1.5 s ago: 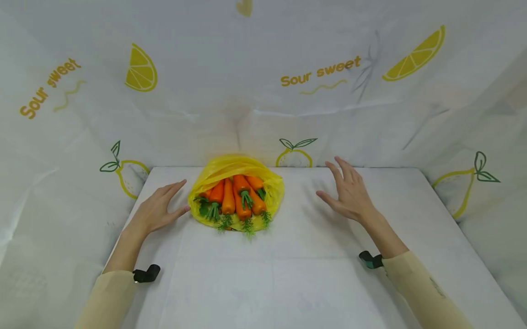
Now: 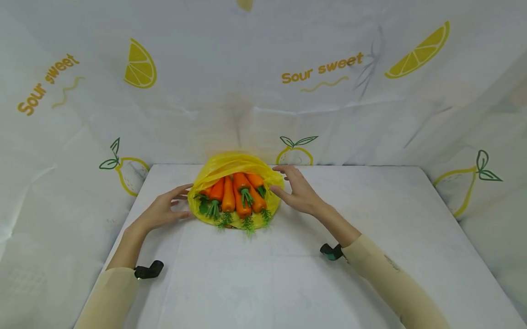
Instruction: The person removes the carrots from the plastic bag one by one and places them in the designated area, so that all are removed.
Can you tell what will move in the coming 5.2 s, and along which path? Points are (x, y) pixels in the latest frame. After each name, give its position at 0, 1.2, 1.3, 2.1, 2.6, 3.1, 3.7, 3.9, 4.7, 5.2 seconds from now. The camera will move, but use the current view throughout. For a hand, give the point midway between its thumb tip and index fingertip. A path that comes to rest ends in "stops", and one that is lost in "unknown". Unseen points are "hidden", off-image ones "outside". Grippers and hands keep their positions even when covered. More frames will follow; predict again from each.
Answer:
red-orange carrot with green stalks: (241, 181) (241, 181) (241, 181) (240, 180) (240, 181) (242, 183) (256, 187) (265, 183) (297, 174) (304, 178)
right hand: (278, 179) (246, 184) (246, 184) (245, 183) (248, 184) (254, 189) (269, 193) (279, 190) (311, 179) (318, 181)

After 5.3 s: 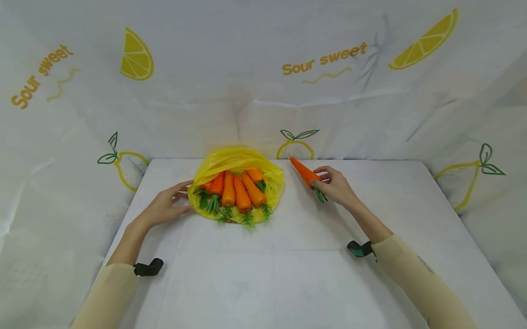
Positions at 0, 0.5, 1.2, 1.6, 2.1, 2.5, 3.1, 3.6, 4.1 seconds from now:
right hand: (319, 177) (321, 180) (317, 182) (317, 178) (315, 173) (303, 169) (277, 169) (264, 173) (262, 174)

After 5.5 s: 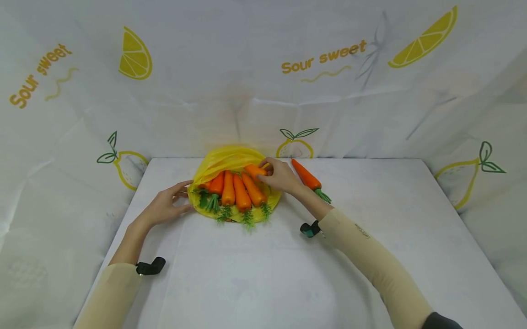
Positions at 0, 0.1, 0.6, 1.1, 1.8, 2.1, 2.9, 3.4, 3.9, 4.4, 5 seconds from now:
orange carrot with broad green leaves: (255, 171) (256, 171) (258, 171) (269, 172) (304, 168) (316, 166) (326, 173) stops
right hand: (263, 173) (264, 173) (271, 175) (283, 177) (320, 172) (332, 172) (339, 176) (338, 180) (338, 180) (339, 178) (338, 172)

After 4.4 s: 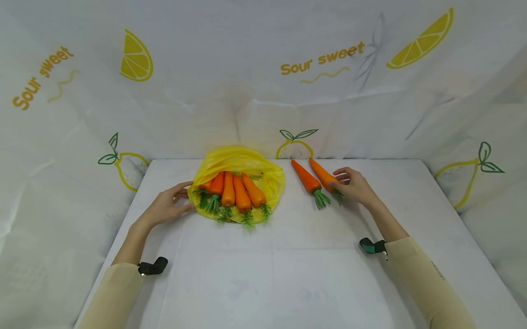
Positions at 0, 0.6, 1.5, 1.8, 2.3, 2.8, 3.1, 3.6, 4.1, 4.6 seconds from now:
right hand: (338, 178) (337, 173) (320, 169) (310, 169) (289, 174) (275, 183) (269, 187) (264, 187) (259, 195) (260, 194)

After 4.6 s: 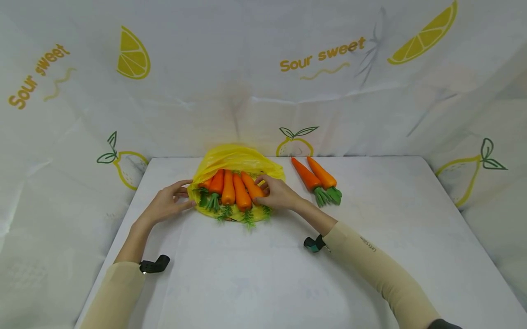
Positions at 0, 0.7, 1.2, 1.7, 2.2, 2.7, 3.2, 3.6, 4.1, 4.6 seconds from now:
thick orange carrot with feathery leaves: (252, 187) (253, 188) (257, 185) (271, 178) (293, 167) (318, 165) (338, 164) (343, 169) (341, 173) (340, 173)
right hand: (260, 193) (263, 191) (268, 190) (283, 182) (307, 172) (332, 167) (350, 167) (353, 170) (352, 174) (351, 174)

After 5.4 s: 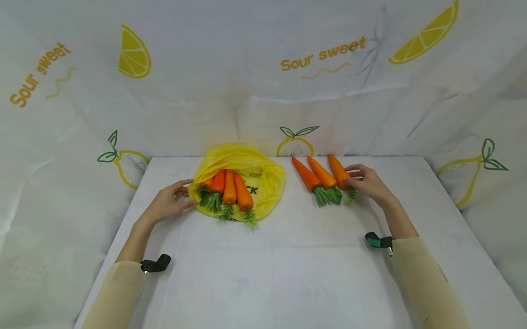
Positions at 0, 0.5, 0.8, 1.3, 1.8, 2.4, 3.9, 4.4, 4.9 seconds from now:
right hand: (351, 175) (354, 172) (355, 169) (349, 166) (334, 166) (312, 169) (265, 184) (257, 192) (249, 196)

